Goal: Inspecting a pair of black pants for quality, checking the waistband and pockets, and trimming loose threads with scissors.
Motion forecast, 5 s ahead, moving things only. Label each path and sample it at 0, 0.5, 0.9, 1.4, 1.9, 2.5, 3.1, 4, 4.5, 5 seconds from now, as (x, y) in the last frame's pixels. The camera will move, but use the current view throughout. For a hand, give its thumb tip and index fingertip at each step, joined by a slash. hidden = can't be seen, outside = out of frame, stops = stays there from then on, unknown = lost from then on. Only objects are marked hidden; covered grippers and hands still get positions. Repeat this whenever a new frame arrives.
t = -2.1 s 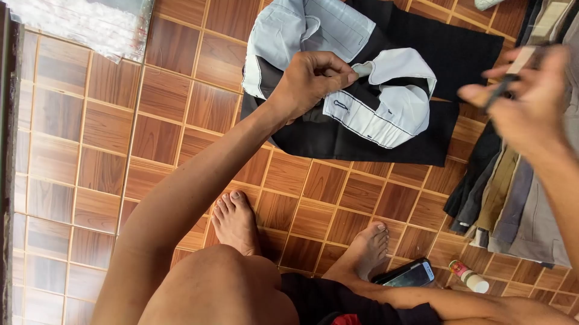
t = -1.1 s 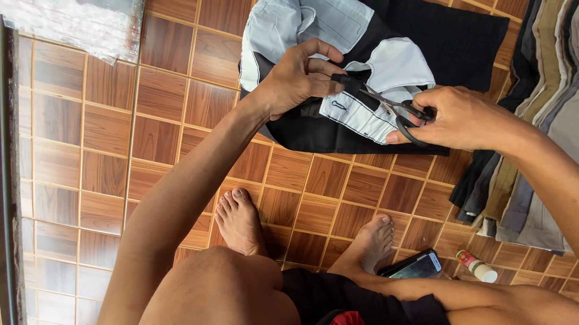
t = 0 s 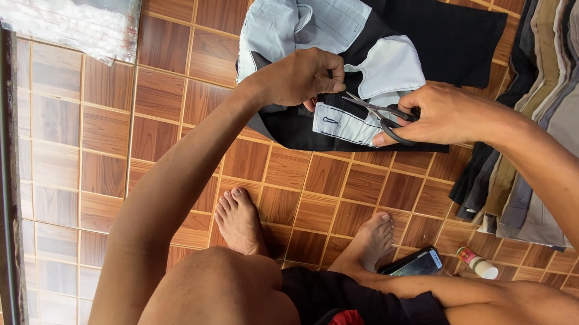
black pants with white pocket lining: (365, 72) (364, 73) (363, 72) (364, 74) (366, 76) (365, 76) (362, 77) (356, 87) (347, 82) (353, 86)
black-handled scissors: (376, 113) (369, 113) (365, 114) (458, 77) (452, 126) (459, 119) (459, 126) (458, 144) stops
left hand: (342, 92)/(332, 93) (343, 92)/(331, 94) (345, 97)/(334, 99) (331, 78)/(326, 83) (322, 83)/(317, 93) (322, 84)/(318, 91) (320, 87)/(319, 94) (299, 205)/(317, 190) (297, 60)/(295, 52) (318, 103)/(310, 86)
right hand: (378, 145)/(428, 135) (367, 142)/(414, 134) (363, 139)/(408, 134) (449, 96)/(468, 116) (449, 131)/(450, 145) (452, 136)/(465, 141) (398, 143)/(393, 83) (401, 71)/(399, 60) (417, 84)/(420, 77) (374, 107)/(390, 90)

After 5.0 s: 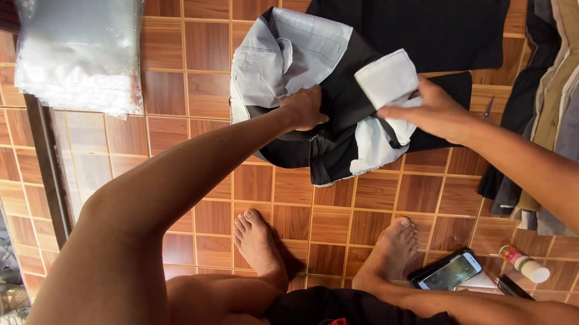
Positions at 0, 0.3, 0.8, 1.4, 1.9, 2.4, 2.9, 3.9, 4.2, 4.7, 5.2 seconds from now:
black pants with white pocket lining: (355, 95) (352, 98) (360, 92) (356, 87) (356, 94) (353, 91) (357, 79) (362, 88) (361, 86) stops
left hand: (325, 117)/(315, 101) (313, 133)/(312, 99) (336, 106)/(327, 73) (327, 81)/(323, 80) (328, 76)/(310, 88) (322, 92)/(312, 103) (331, 104)/(325, 104) (320, 82)/(310, 57) (304, 59)/(307, 37) (332, 63)/(335, 41) (358, 43)/(344, 32)
right hand: (374, 114)/(394, 92) (406, 90)/(399, 83) (400, 63)/(381, 64) (425, 78)/(419, 66) (377, 88)/(392, 49) (391, 120)/(386, 120) (361, 89)/(375, 41) (409, 76)/(402, 62) (400, 81)/(420, 17) (359, 107)/(346, 87) (346, 118)/(342, 104)

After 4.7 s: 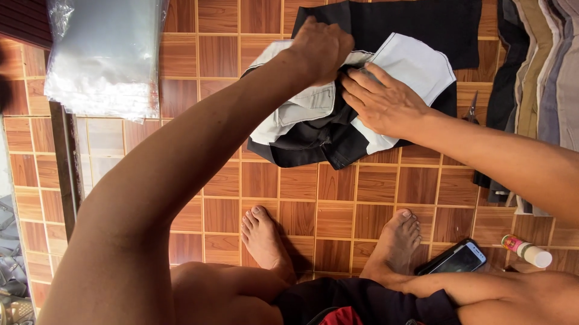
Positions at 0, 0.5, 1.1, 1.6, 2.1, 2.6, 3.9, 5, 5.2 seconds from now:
black pants with white pocket lining: (360, 86) (360, 81) (357, 87) (358, 92) (355, 95) (352, 87) (341, 78) (328, 73) (330, 75)
left hand: (334, 67)/(335, 47) (354, 45)/(342, 37) (322, 82)/(342, 65) (319, 84)/(333, 73) (316, 82)/(340, 51) (346, 98)/(331, 69) (359, 69)/(358, 63) (351, 83)/(353, 75) (346, 83)/(350, 72)
right hand: (359, 105)/(346, 88) (347, 115)/(343, 103) (351, 117)/(359, 96) (387, 87)/(375, 82) (378, 80)/(363, 73) (368, 66)/(357, 59) (377, 64)/(376, 50) (367, 88)/(368, 41) (366, 77)/(367, 33)

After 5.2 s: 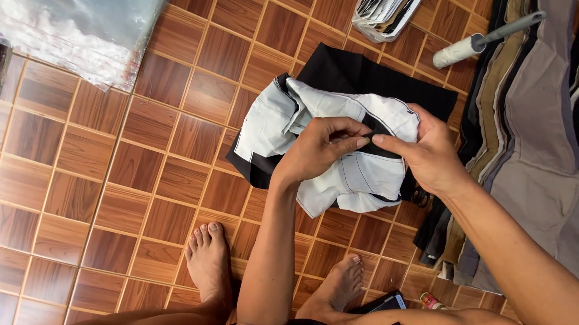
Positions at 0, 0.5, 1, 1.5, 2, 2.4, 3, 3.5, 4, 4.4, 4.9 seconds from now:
left hand: (362, 145)/(368, 137) (346, 156)/(358, 145) (345, 153)/(343, 140) (336, 126)/(341, 126) (337, 133)/(345, 121) (342, 154)/(343, 133) (336, 127)/(337, 127) (342, 127)/(346, 125) (326, 119)/(324, 115) (342, 138)/(331, 130) (336, 146)/(334, 130)
right hand: (374, 144)/(384, 109) (376, 136)/(387, 114) (386, 148)/(388, 96) (341, 178)/(354, 177) (359, 163)/(365, 155) (373, 129)/(374, 126) (357, 142)/(368, 120) (345, 144)/(356, 142) (369, 139)/(373, 136) (373, 135)/(375, 134) (377, 131)/(382, 129)

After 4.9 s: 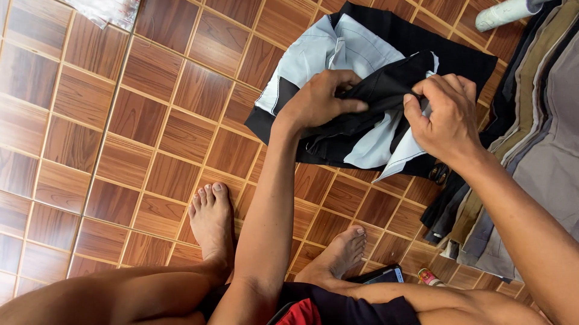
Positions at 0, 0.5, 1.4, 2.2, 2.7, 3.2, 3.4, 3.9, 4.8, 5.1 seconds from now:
black pants with white pocket lining: (366, 92) (365, 92) (372, 96) (380, 103) (373, 111) (363, 102) (362, 100) (362, 102) (359, 106) (364, 108)
black-handled scissors: (440, 172) (440, 172) (440, 172) (440, 172) (440, 172) (428, 162) (426, 160) (417, 165) (389, 112) (370, 108)
left hand: (360, 111)/(359, 94) (358, 85)/(356, 94) (366, 86)/(360, 86) (369, 110)/(366, 89) (346, 96)/(344, 85) (343, 95)/(346, 88) (343, 95)/(348, 90) (339, 97)/(338, 94) (340, 89)/(336, 89) (342, 87)/(338, 89)
right hand: (408, 98)/(414, 96) (375, 110)/(383, 106) (389, 113)/(399, 87) (373, 96)/(372, 89) (419, 84)/(422, 81) (415, 165)/(429, 171) (413, 165)/(432, 168) (416, 174)/(423, 171) (386, 149)/(411, 121) (376, 136)/(394, 111)

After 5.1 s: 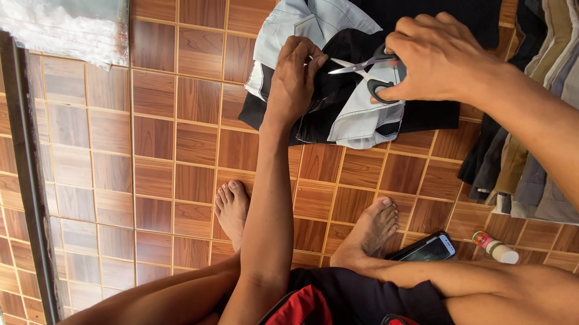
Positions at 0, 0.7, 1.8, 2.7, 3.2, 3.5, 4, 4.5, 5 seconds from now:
black pants with white pocket lining: (355, 72) (355, 74) (351, 69) (362, 71) (375, 68) (382, 68) (378, 70) (383, 77) (382, 77)
black-handled scissors: (366, 69) (392, 56) (488, 29) (457, 125) (459, 129) stops
left hand: (322, 57)/(318, 61) (313, 61)/(315, 47) (320, 65)/(314, 56) (328, 84)/(320, 73) (324, 85)/(333, 59) (341, 84)/(333, 55) (307, 59)/(300, 6) (305, 75)/(304, 62) (286, 72)/(297, 14)
right hand: (387, 98)/(404, 61) (410, 83)/(424, 39) (473, 44)/(494, 61) (443, 143)/(463, 158) (422, 36)/(423, 33) (400, 51)/(411, 42) (386, 71)/(400, 52) (411, 83)/(423, 68) (422, 77)/(442, 37)

